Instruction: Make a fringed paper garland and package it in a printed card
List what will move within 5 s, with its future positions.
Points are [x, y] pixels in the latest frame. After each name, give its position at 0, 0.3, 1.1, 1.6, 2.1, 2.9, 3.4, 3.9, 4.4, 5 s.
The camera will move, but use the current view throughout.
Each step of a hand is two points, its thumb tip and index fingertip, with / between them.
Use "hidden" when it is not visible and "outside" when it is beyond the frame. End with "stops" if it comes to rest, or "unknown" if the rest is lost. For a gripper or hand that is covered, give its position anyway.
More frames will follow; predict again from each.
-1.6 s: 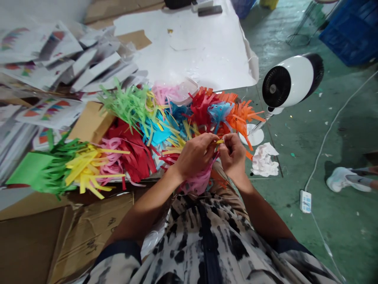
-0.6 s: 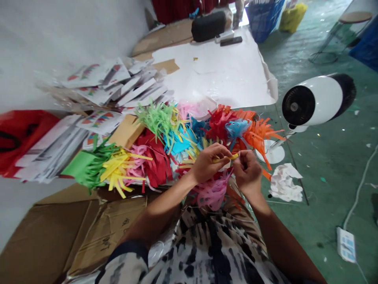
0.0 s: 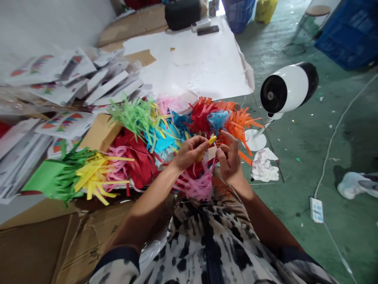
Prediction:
multicolored tassel garland on white string: [196, 181] [196, 180] [197, 182] [197, 182] [198, 183] [202, 180] [198, 176] [199, 172] [198, 173] [196, 175]
yellow paper tassel: [207, 147] [209, 149] [208, 154] [209, 155] [207, 155] [211, 152] [207, 147] [190, 150] stops
light green paper tassel: [135, 115] [135, 115] [135, 115] [135, 115] [135, 115] [135, 115] [135, 115] [135, 115] [130, 114] [146, 149]
left hand: [213, 142]/[209, 146] [215, 147]/[210, 149] [216, 148]/[212, 150] [215, 152]/[211, 154] [215, 146]/[213, 147] [221, 156]/[219, 153] [210, 153]/[209, 158] [164, 138]/[171, 135] [148, 124]/[148, 123] [190, 131]/[193, 124]
right hand: [220, 150]/[218, 136] [219, 148]/[218, 134] [216, 147]/[215, 138] [214, 149]/[215, 151] [214, 149]/[214, 151] [221, 141]/[222, 145] [223, 133]/[225, 137] [224, 135]/[225, 139] [221, 137]/[222, 142] [219, 138]/[219, 144]

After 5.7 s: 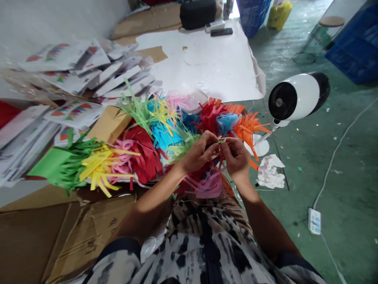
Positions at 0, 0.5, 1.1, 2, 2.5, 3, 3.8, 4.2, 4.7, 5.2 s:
light green paper tassel: [185, 147] [184, 148] [185, 148] [201, 152] [201, 152] [200, 154] [181, 154] [181, 154] [207, 153] [209, 153]
left hand: [221, 145]/[218, 144] [220, 145]/[218, 144] [220, 148]/[221, 144] [218, 137]/[211, 145] [217, 137]/[211, 145] [218, 140]/[211, 143] [220, 142]/[216, 144] [223, 145]/[222, 140] [228, 163]/[223, 159] [215, 168]/[217, 165]
right hand: [222, 142]/[222, 142] [221, 144]/[220, 143] [222, 146]/[222, 146] [220, 145]/[225, 137] [218, 147]/[222, 135] [217, 146]/[222, 136] [216, 146]/[220, 137] [219, 146]/[219, 146] [231, 138]/[230, 143] [245, 137]/[242, 146]

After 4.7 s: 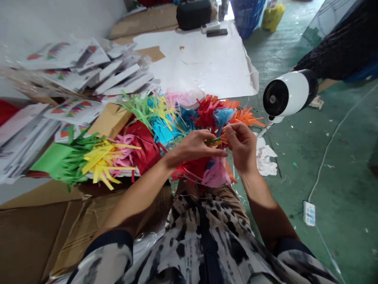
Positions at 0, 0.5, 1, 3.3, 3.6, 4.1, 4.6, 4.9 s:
multicolored tassel garland on white string: [207, 167] [201, 166] [204, 163] [198, 158] [201, 162] [199, 157] [203, 166] [206, 168]
light green paper tassel: [204, 144] [206, 143] [211, 136] [205, 144] [204, 143] [202, 141] hidden hidden
orange paper tassel: [245, 118] [245, 118] [245, 118] [245, 118] [248, 115] [236, 98] [222, 137] [222, 136]
left hand: [224, 152]/[219, 149] [211, 155]/[213, 153] [211, 147]/[213, 142] unknown
right hand: [225, 127]/[225, 132] [237, 124]/[236, 134] [233, 124]/[230, 132] [231, 141]/[230, 148] [226, 142]/[225, 146] [228, 145]/[226, 149] [235, 134]/[233, 132] [231, 133]/[228, 137]

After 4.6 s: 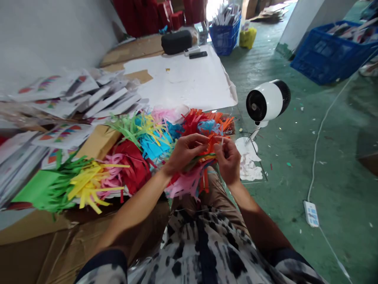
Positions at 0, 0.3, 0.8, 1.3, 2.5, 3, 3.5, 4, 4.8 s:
multicolored tassel garland on white string: [189, 178] [192, 179] [197, 178] [196, 181] [193, 185] [190, 186] [190, 184] stops
orange paper tassel: [206, 148] [207, 146] [214, 143] [209, 146] [208, 148] [207, 148] [207, 147] [204, 148] [204, 149]
left hand: [212, 147]/[211, 142] [213, 151]/[211, 148] [213, 150]/[210, 146] [213, 149]/[211, 149] [207, 150]/[207, 150] [207, 150]/[206, 152] [210, 149]/[210, 149] [208, 144]/[205, 143] [208, 150]/[205, 147]
right hand: [216, 145]/[215, 142] [212, 143]/[212, 148] [213, 143]/[212, 146] [212, 146]/[213, 146] [210, 151]/[210, 151] [209, 150]/[212, 153] [211, 150]/[215, 155] [213, 150]/[214, 139] [210, 151]/[212, 138]

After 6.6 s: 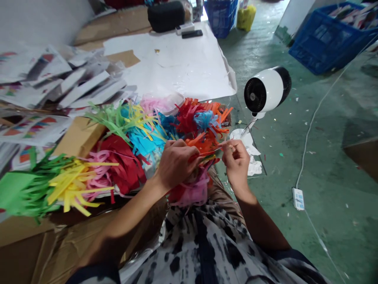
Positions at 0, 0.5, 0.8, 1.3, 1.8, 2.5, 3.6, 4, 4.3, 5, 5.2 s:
multicolored tassel garland on white string: [193, 181] [195, 172] [193, 173] [194, 171] [195, 177] stops
orange paper tassel: [202, 148] [184, 154] [184, 156] [184, 155] [189, 161] hidden [187, 161] [184, 160] stops
light blue paper tassel: [206, 120] [206, 120] [206, 118] [205, 125] [211, 142] [211, 135] [211, 136] [211, 136] [209, 138] [208, 139] [202, 141]
left hand: [201, 159]/[197, 159] [174, 145]/[168, 145] [207, 137]/[206, 141] [212, 116]/[213, 117] [220, 144]/[216, 140] [213, 144]/[210, 140] [219, 136]/[213, 135] [216, 139]/[211, 138] [212, 143]/[209, 140] [214, 138]/[208, 138] [210, 133]/[207, 137]
right hand: [224, 145]/[221, 149] [229, 138]/[227, 145] [222, 138]/[221, 144] [222, 138]/[222, 142] [220, 138]/[220, 141] [217, 137]/[217, 141] [216, 135]/[215, 138] [214, 136]/[215, 140] [213, 138]/[215, 142] [211, 137]/[214, 141] [210, 139]/[213, 142]

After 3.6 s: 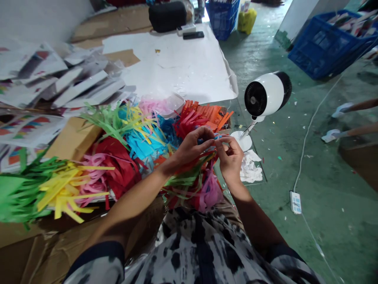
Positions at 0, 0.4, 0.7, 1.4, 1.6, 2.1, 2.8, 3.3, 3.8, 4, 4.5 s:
light blue paper tassel: [213, 142] [212, 142] [210, 144] [209, 145] [203, 147] [208, 146] [208, 146] [207, 145] [211, 140] [212, 143] [205, 150]
left hand: [220, 143]/[214, 140] [218, 145]/[212, 144] [213, 149]/[210, 146] [215, 145]/[209, 144] [212, 140]/[208, 142] [213, 144]/[212, 144] [212, 147]/[211, 143] [208, 145]/[210, 143] [208, 143]/[209, 139] [210, 146]/[210, 144] [212, 142]/[209, 140]
right hand: [217, 141]/[217, 144] [216, 142]/[216, 146] [214, 144]/[216, 148] [212, 143]/[215, 147] [211, 145]/[214, 148] [212, 144]/[215, 148] [212, 144]/[215, 148] [210, 146]/[212, 149] [209, 147]/[210, 152] [210, 146]/[212, 151] [212, 146]/[215, 151]

